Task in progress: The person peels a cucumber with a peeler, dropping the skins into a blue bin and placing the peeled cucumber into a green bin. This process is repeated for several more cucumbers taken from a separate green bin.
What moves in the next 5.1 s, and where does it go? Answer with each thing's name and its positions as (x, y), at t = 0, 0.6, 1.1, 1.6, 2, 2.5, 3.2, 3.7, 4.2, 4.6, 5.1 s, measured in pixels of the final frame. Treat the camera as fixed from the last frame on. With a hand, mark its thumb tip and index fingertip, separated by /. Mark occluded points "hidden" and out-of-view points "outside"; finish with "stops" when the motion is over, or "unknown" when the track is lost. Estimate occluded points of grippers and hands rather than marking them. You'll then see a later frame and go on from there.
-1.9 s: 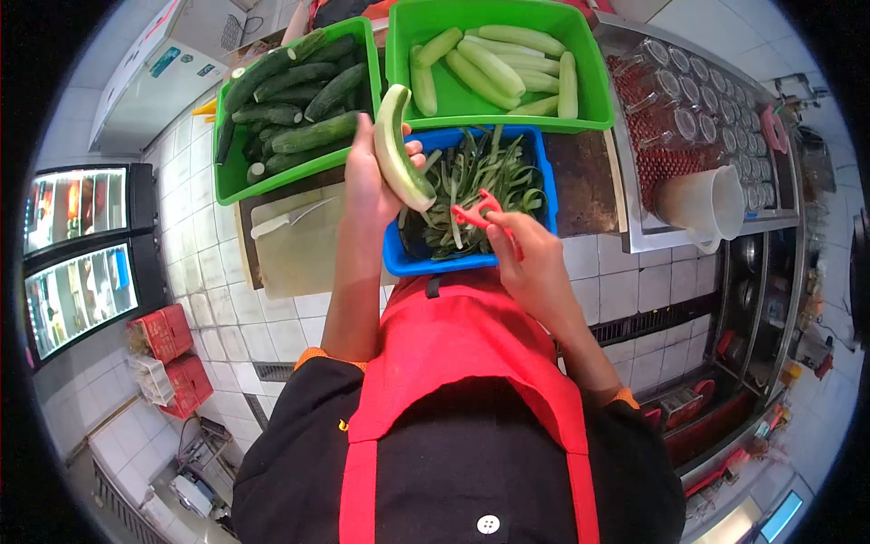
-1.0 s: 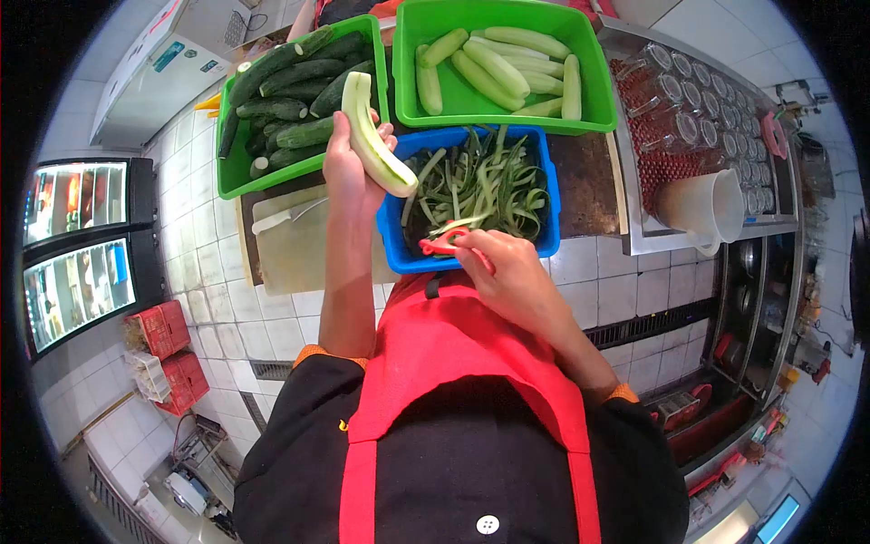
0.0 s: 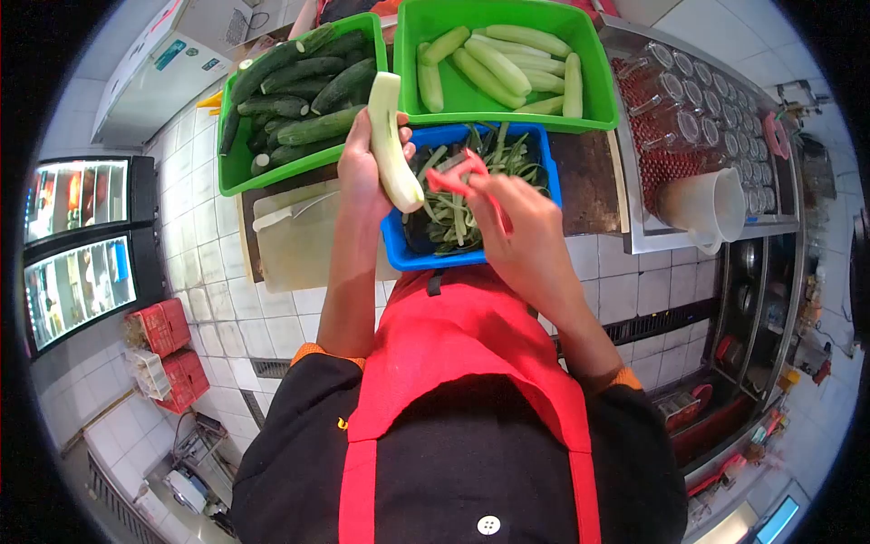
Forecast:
red peeler: (462, 177) (460, 231) (501, 214) (494, 218) (508, 202) (445, 78) (433, 129) (465, 193) (465, 105) (439, 202) (475, 179)
curved peeled cucumber: (389, 146) (374, 130) (481, 70) (466, 94) stops
straight cucumber: (343, 84) (343, 84) (343, 84) (352, 76) (308, 59) (415, 137) (410, 157) (406, 134) (428, 171) (384, 142) (404, 139)
left hand: (355, 111)/(388, 104) (342, 110)/(376, 101) (440, 27)/(453, 30) (360, 89)/(341, 72) (300, 42)/(331, 49) (385, 108)/(434, 132) (373, 120)/(424, 118) (358, 100)/(425, 97) (401, 122)/(438, 129) (345, 109)/(392, 114) (361, 105)/(416, 96)
right hand: (472, 195)/(479, 191) (475, 242)/(475, 236) (518, 221)/(512, 216) (503, 228)/(508, 211) (516, 219)/(514, 206) (461, 112)/(459, 86) (451, 158)/(451, 139) (483, 219)/(482, 200) (485, 131)/(493, 120) (455, 218)/(463, 220) (490, 199)/(495, 195)

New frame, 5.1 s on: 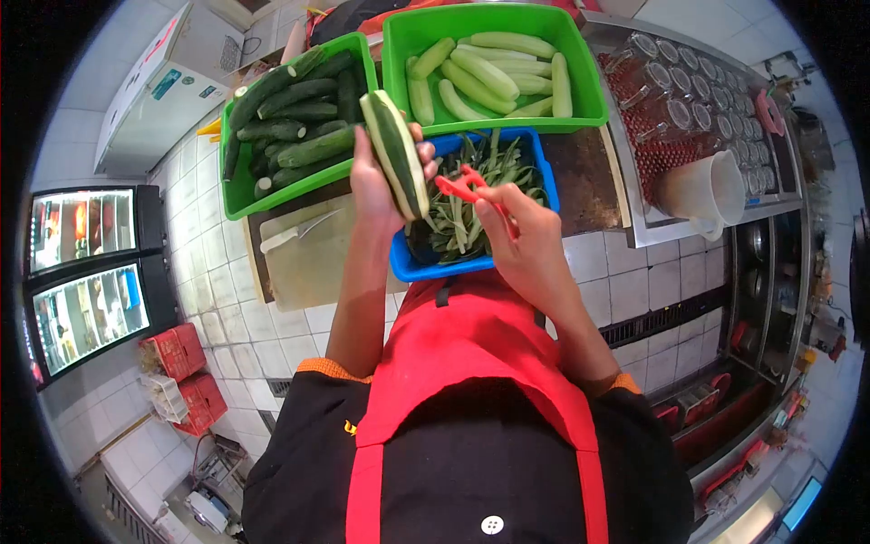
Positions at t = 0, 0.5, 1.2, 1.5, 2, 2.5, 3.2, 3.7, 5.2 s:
red peeler: (466, 186) (421, 148) (417, 194) (451, 220) (431, 116) (436, 193) (422, 184) (441, 174) (423, 226)
straight cucumber: (396, 154) (406, 181) (389, 150) (393, 152) (410, 178) (387, 156) (395, 168) (416, 175) (377, 167)
left hand: (353, 125)/(404, 111) (372, 141)/(410, 143) (359, 130)/(390, 126) (359, 114)/(403, 117) (383, 126)/(421, 135) (352, 121)/(392, 121) (357, 136)/(393, 136) (375, 135)/(414, 130) (339, 134)/(377, 122)
right hand: (483, 205)/(487, 200) (442, 164)/(448, 158) (438, 213)/(441, 208) (466, 235)/(472, 232) (450, 130)/(455, 131) (453, 209)/(458, 204) (438, 197)/(449, 198) (457, 192)/(464, 189) (441, 238)/(451, 239)

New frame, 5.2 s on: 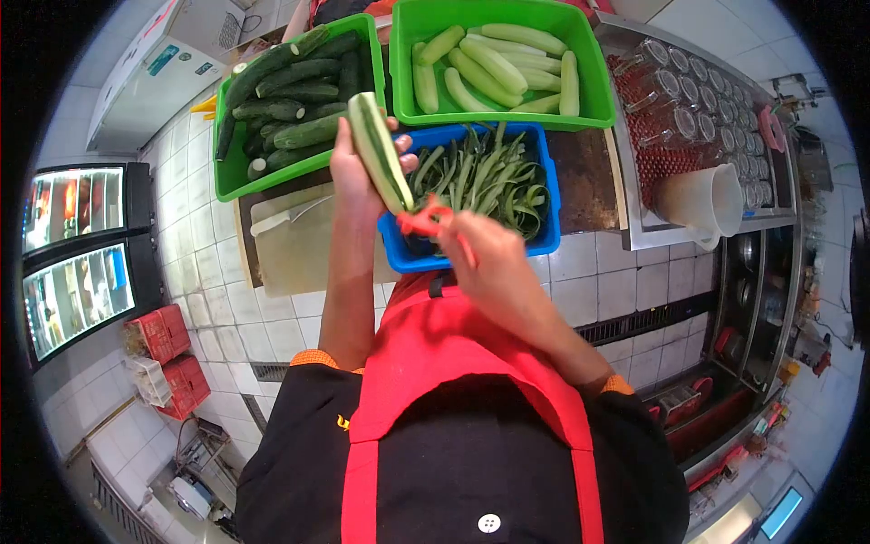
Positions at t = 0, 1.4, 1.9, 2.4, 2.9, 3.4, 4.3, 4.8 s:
red peeler: (428, 219) (435, 114) (439, 177) (438, 200) (442, 134) (435, 236) (417, 190) (459, 182)
straight cucumber: (381, 154) (412, 176) (421, 184) (407, 172) (420, 196) (377, 178) (387, 174) (415, 184)
left hand: (342, 116)/(384, 107) (376, 119)/(418, 119) (371, 133)/(412, 135) (348, 124)/(395, 128) (388, 128)/(429, 137) (328, 139)/(371, 140) (339, 129)/(385, 129) (379, 125)/(426, 135)
right hand: (446, 232)/(455, 234) (450, 133)/(458, 130) (462, 187)/(469, 184) (460, 204)/(467, 204) (461, 151)/(467, 144) (450, 248)/(455, 244) (438, 213)/(441, 208) (477, 202)/(481, 200)

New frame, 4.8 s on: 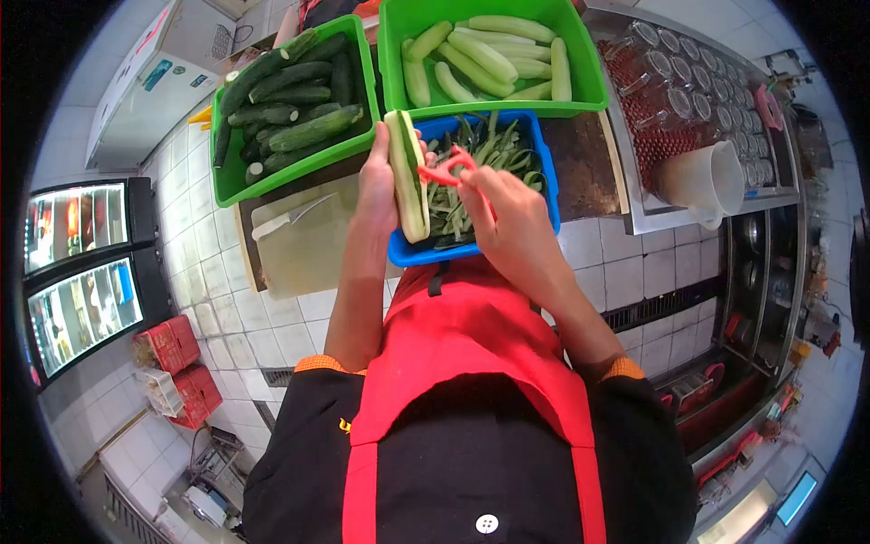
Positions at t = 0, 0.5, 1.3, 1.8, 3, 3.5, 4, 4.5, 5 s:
red peeler: (449, 169) (415, 201) (449, 240) (503, 224) (542, 219) (439, 172) (548, 197) (420, 106) (394, 182)
straight cucumber: (408, 175) (377, 166) (400, 154) (405, 97) (482, 55) stops
thick cucumber: (315, 129) (315, 129) (315, 129) (315, 129) (315, 129) (314, 126) (326, 104) (391, 153) (386, 117)
left hand: (369, 120)/(416, 127) (330, 125)/(373, 121) (363, 105)/(397, 110) (375, 55)/(400, 55) (436, 199)/(439, 190) (322, 129)/(313, 105) (340, 109)/(330, 100) (378, 101)/(413, 116) (354, 78)/(394, 80)
right hand: (468, 188)/(473, 185) (435, 213)/(444, 212) (468, 244)/(472, 240) (524, 215)/(512, 233) (553, 226)/(539, 224) (417, 188)/(435, 173) (544, 201)/(543, 193) (426, 139)/(432, 116) (403, 207)/(406, 193)

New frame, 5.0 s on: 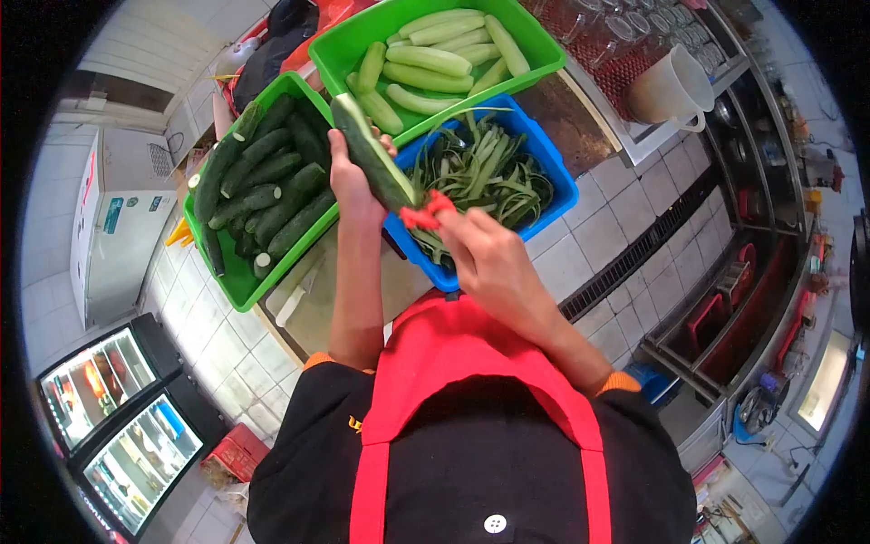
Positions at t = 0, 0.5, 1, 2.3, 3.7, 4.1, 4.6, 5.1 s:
red peeler: (427, 214) (485, 131) (454, 175) (459, 156) (471, 146) (524, 139) (552, 151) (510, 153)
thick cucumber: (377, 155) (434, 176) (410, 165) (418, 161) (426, 198) (469, 243) (461, 228) (475, 206)
left hand: (328, 129)/(367, 116) (402, 126)/(447, 136) (374, 123)/(417, 117) (384, 121)/(419, 118) (409, 140)/(435, 143) (228, 195)/(241, 193) (475, 201)/(476, 201) (450, 168)/(481, 158)
right hand: (447, 235)/(443, 219) (501, 157)/(505, 142) (475, 185)/(483, 184) (471, 173)/(478, 170) (485, 163)/(489, 157) (530, 152)/(531, 152) (560, 168)/(556, 159) (528, 185)/(527, 162)

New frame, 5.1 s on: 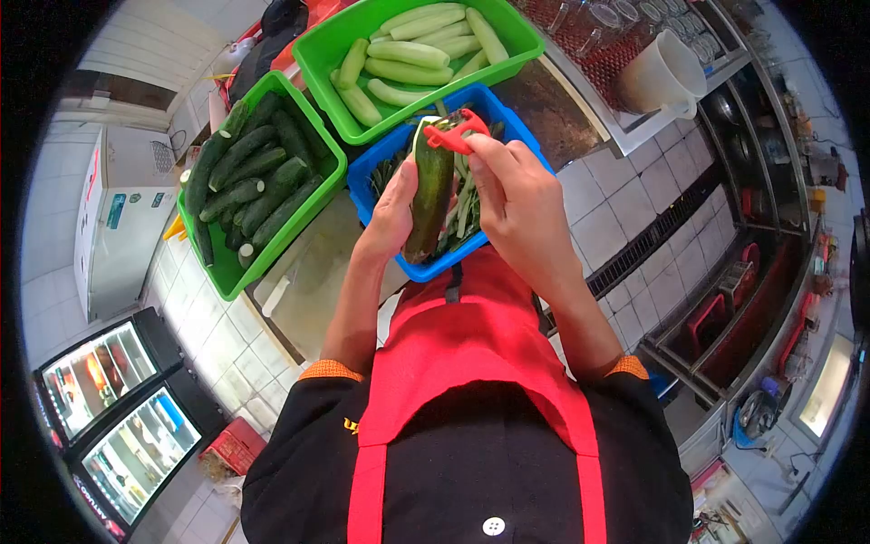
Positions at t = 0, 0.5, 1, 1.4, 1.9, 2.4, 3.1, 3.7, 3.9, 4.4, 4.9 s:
red peeler: (457, 133) (449, 139) (417, 229) (428, 152) (407, 108) (412, 180) (394, 245) (415, 186) (426, 166) (423, 115) (412, 260)
thick cucumber: (430, 190) (430, 195) (354, 141) (374, 157) (394, 173) (353, 142) (328, 148) (363, 158) (376, 167) (410, 191) (333, 157)
left hand: (406, 154)/(444, 145) (410, 154)/(442, 143) (304, 125)/(356, 109) (325, 118)/(391, 96) (360, 130)/(399, 119) (317, 112)/(362, 100) (295, 128)/(328, 109) (337, 130)/(367, 120) (335, 122)/(385, 117) (372, 121)/(415, 126) (291, 133)/(319, 119)
right hand: (477, 166)/(474, 141) (465, 162)/(462, 145) (437, 247)/(432, 231) (453, 177)/(447, 155) (432, 146)/(432, 130) (433, 199)/(433, 190) (413, 243)/(412, 235) (435, 192)/(435, 182) (452, 179)/(451, 168) (442, 134)/(446, 123) (434, 267)/(431, 259)

